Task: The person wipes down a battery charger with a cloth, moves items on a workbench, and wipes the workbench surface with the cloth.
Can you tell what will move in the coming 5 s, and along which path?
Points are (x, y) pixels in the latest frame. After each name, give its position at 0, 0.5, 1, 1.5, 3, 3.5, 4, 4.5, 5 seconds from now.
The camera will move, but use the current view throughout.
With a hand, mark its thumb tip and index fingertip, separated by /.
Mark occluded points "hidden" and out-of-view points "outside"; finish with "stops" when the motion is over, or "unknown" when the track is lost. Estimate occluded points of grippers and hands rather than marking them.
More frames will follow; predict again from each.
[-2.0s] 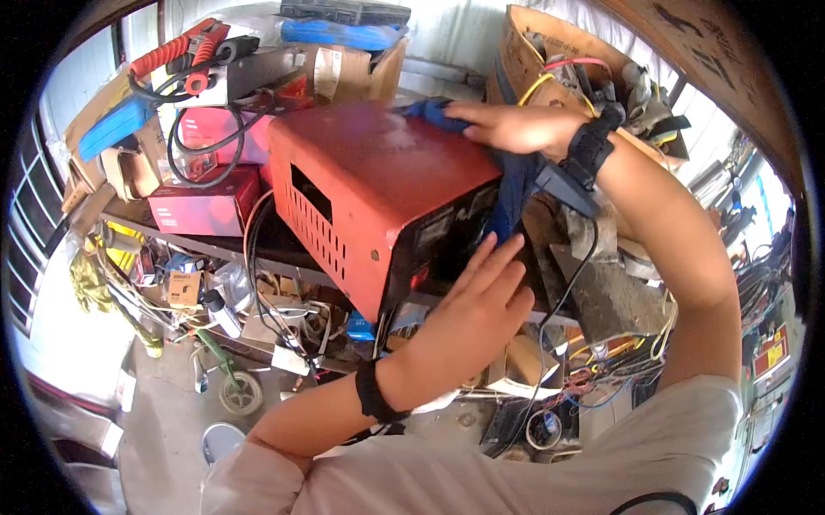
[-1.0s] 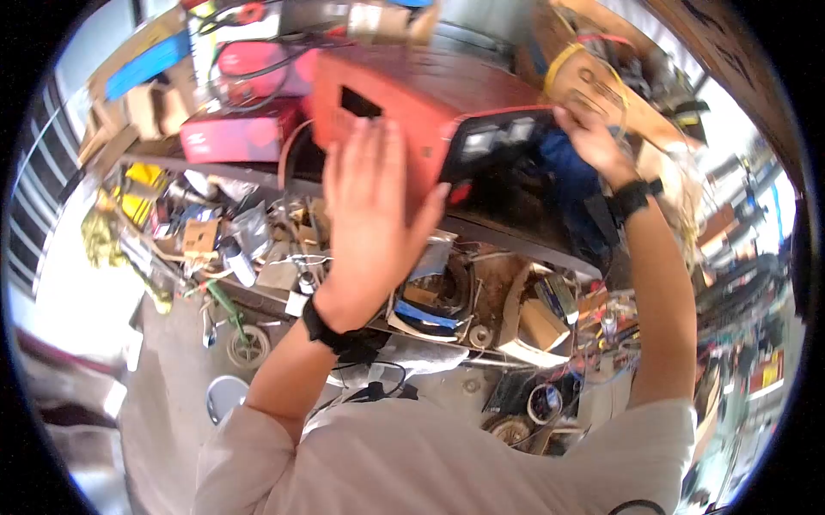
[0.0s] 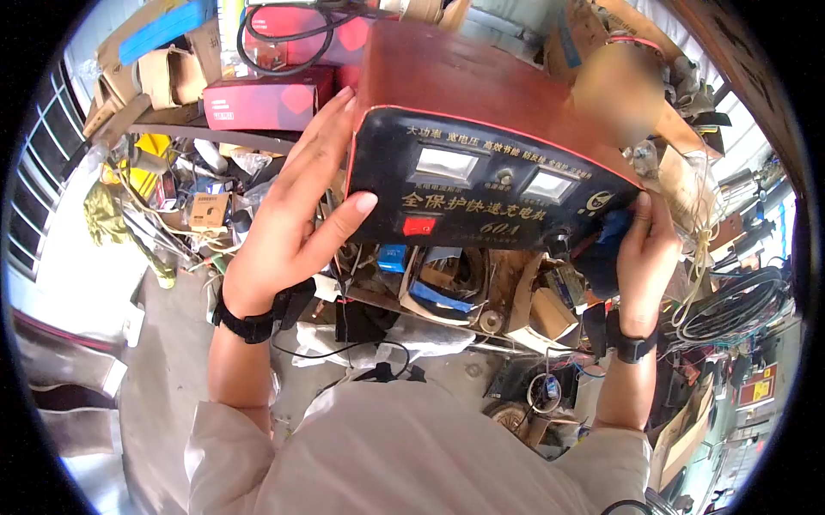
red battery charger: (483, 148) (482, 118) (488, 138) (499, 143) stops
blue cloth: (603, 255) (609, 259) (595, 260) (575, 289) (351, 302) (349, 297) (364, 292) (357, 288) (348, 288)
red and black charger cables with clamps: (328, 156) (328, 156) (328, 156) (335, 233) (372, 277) (357, 274) (350, 264) (371, 273) (389, 289)
left hand: (365, 202)/(360, 117) (407, 189)/(398, 85) (334, 210)/(302, 133) (329, 251)/(335, 250) (336, 324)/(330, 323) (339, 302)/(334, 283) (351, 295)/(348, 294) (363, 302)/(363, 298) (354, 316)/(352, 309)
right hand: (645, 197)/(640, 193) (661, 225)/(666, 214) (640, 212)/(653, 198) (606, 298)/(619, 309) (348, 278)/(351, 270) (346, 276)/(348, 272) (335, 258)/(343, 260) (338, 262)/(346, 262) (346, 273)/(346, 272)

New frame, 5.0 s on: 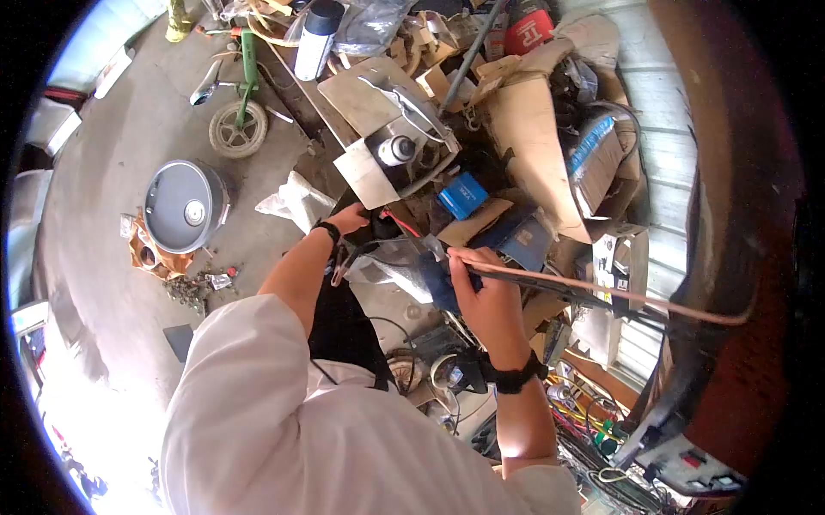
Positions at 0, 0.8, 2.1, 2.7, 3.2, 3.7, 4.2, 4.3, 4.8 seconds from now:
blue cloth: (445, 281) (445, 276) (353, 415) outside (450, 498) outside outside outside outside
red and black charger cables with clamps: (451, 257) (435, 271) (411, 375) (471, 489) (506, 488) outside hidden hidden hidden
left hand: (370, 223)/(370, 209) (317, 248)/(315, 245) (456, 500)/(478, 467) outside outside unknown
right hand: (459, 259)/(456, 253) (458, 271)/(459, 268) (371, 402)/(381, 381) (416, 514)/(431, 497) (439, 499)/(472, 478) outside/(523, 510) unknown

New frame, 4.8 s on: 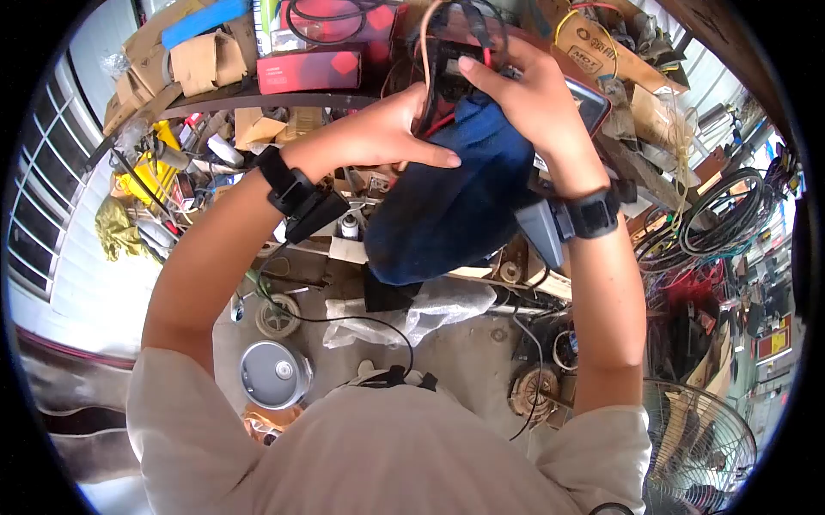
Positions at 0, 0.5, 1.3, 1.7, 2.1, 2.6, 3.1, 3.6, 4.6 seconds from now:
blue cloth: (449, 200) (437, 186) (390, 297) (370, 284) (462, 305) (565, 280) (445, 237) (544, 250) (488, 209)
red and black charger cables with clamps: (454, 58) (411, 57) (365, 89) (354, 103) (372, 102) (376, 75) (351, 31) (408, 14) (386, 49)
left hand: (448, 157)/(459, 96) (451, 121)/(444, 89) (360, 23)/(393, 42) (351, 49)/(382, 80) (368, 78)/(400, 105) (403, 75)/(422, 72) outside/(384, 18) outside/(425, 4) (426, 10)/(426, 8)
right hand: (462, 68)/(468, 53) (407, 79)/(409, 77) (349, 254)/(374, 205) (391, 233)/(376, 235) (480, 268)/(494, 265) (507, 189)/(526, 135) (461, 192)/(487, 164) (567, 190)/(603, 173) (472, 124)/(477, 71)

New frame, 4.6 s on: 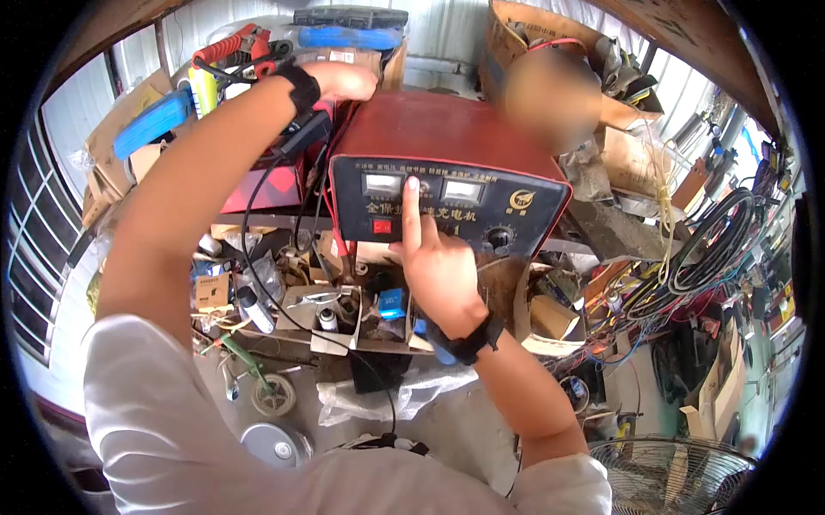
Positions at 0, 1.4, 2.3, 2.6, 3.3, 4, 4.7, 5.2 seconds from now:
red battery charger: (445, 174) (445, 174) (445, 174) (445, 174) (445, 174) (445, 174) (441, 166) (451, 148)
blue cloth: (438, 341) (532, 300) (564, 209) (560, 183) (530, 168) (529, 182) (534, 234) (530, 209)
left hand: (365, 95)/(366, 91) (510, 322)/(508, 318) (538, 229)/(533, 199) (529, 173)/(525, 131) (529, 182)/(524, 155) (525, 189)/(521, 153) (349, 225)/(310, 206) (367, 167)/(360, 156)
right hand: (417, 242)/(413, 184) (551, 309)/(559, 278) (574, 217)/(577, 200) (572, 226)/(580, 196) (540, 116)/(527, 116) (549, 153)/(519, 142) (518, 242)/(544, 205) (530, 200)/(553, 169)

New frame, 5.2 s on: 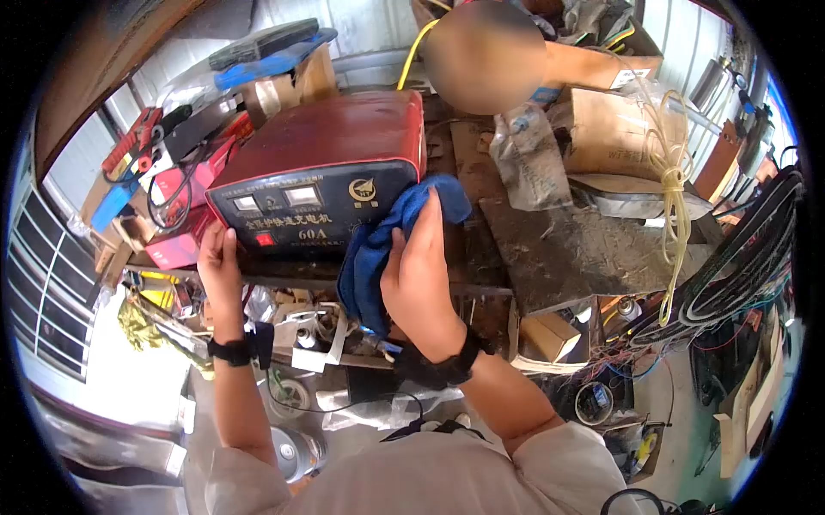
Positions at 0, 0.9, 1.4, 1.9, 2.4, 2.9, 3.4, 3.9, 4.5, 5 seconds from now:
red battery charger: (322, 178) (297, 177) (299, 179) (309, 173) (314, 168) (312, 167) (317, 175) stops
blue cloth: (393, 251) (379, 198) (380, 182) (382, 191) (374, 221) (372, 235) (399, 316) (402, 294) (324, 275) (461, 344)
left hand: (228, 228)/(226, 217) (320, 217)/(298, 173) (334, 209)/(314, 169) (334, 199)/(312, 158) (339, 207)/(315, 168) (333, 183)/(315, 147) (389, 350)/(362, 301) (375, 351)/(371, 344) (303, 345)/(297, 338) (413, 358)/(406, 345)
right hand: (402, 234)/(429, 184) (358, 144)/(374, 107) (372, 113)/(399, 110) (383, 125)/(374, 125) (367, 175)/(360, 165) (367, 189)/(374, 171) (399, 322)/(399, 297) (368, 299)/(357, 268) (284, 309)/(264, 282) (470, 334)/(469, 321)

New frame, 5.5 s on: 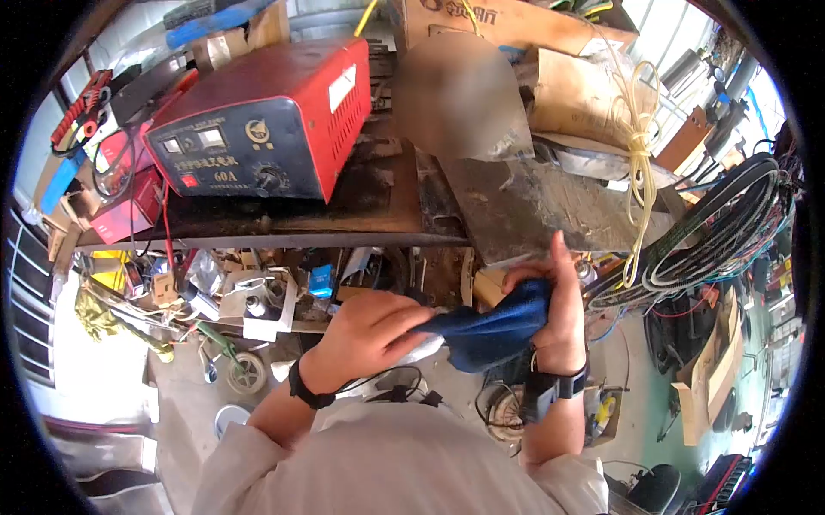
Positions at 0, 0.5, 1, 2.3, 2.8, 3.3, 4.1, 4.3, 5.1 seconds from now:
blue cloth: (496, 328) (464, 325) (350, 330) (380, 314) (420, 325) (387, 343) (373, 340) (387, 343) (427, 343)
dark rusty metal plate: (490, 210) (472, 198) (370, 198) (381, 174) stops
dusty clear plastic bag: (500, 118) (500, 118) (500, 118) (500, 118) (500, 118) (479, 105) (562, 149) stops
left hand: (424, 335)/(430, 312) (301, 132)/(292, 83) (314, 108)/(304, 76) (315, 206)/(303, 142) (414, 358)/(414, 331) (394, 351)/(383, 334) (377, 344)/(365, 334) (384, 342)/(375, 329) (413, 342)/(414, 311)
right hand: (564, 229)/(518, 265) (511, 233)/(471, 263) (385, 229)/(357, 262) (357, 235)/(377, 261) (426, 315)/(417, 291) (499, 112)/(529, 95) (634, 104)/(644, 104) (663, 190)/(666, 189) (455, 328)/(456, 318)

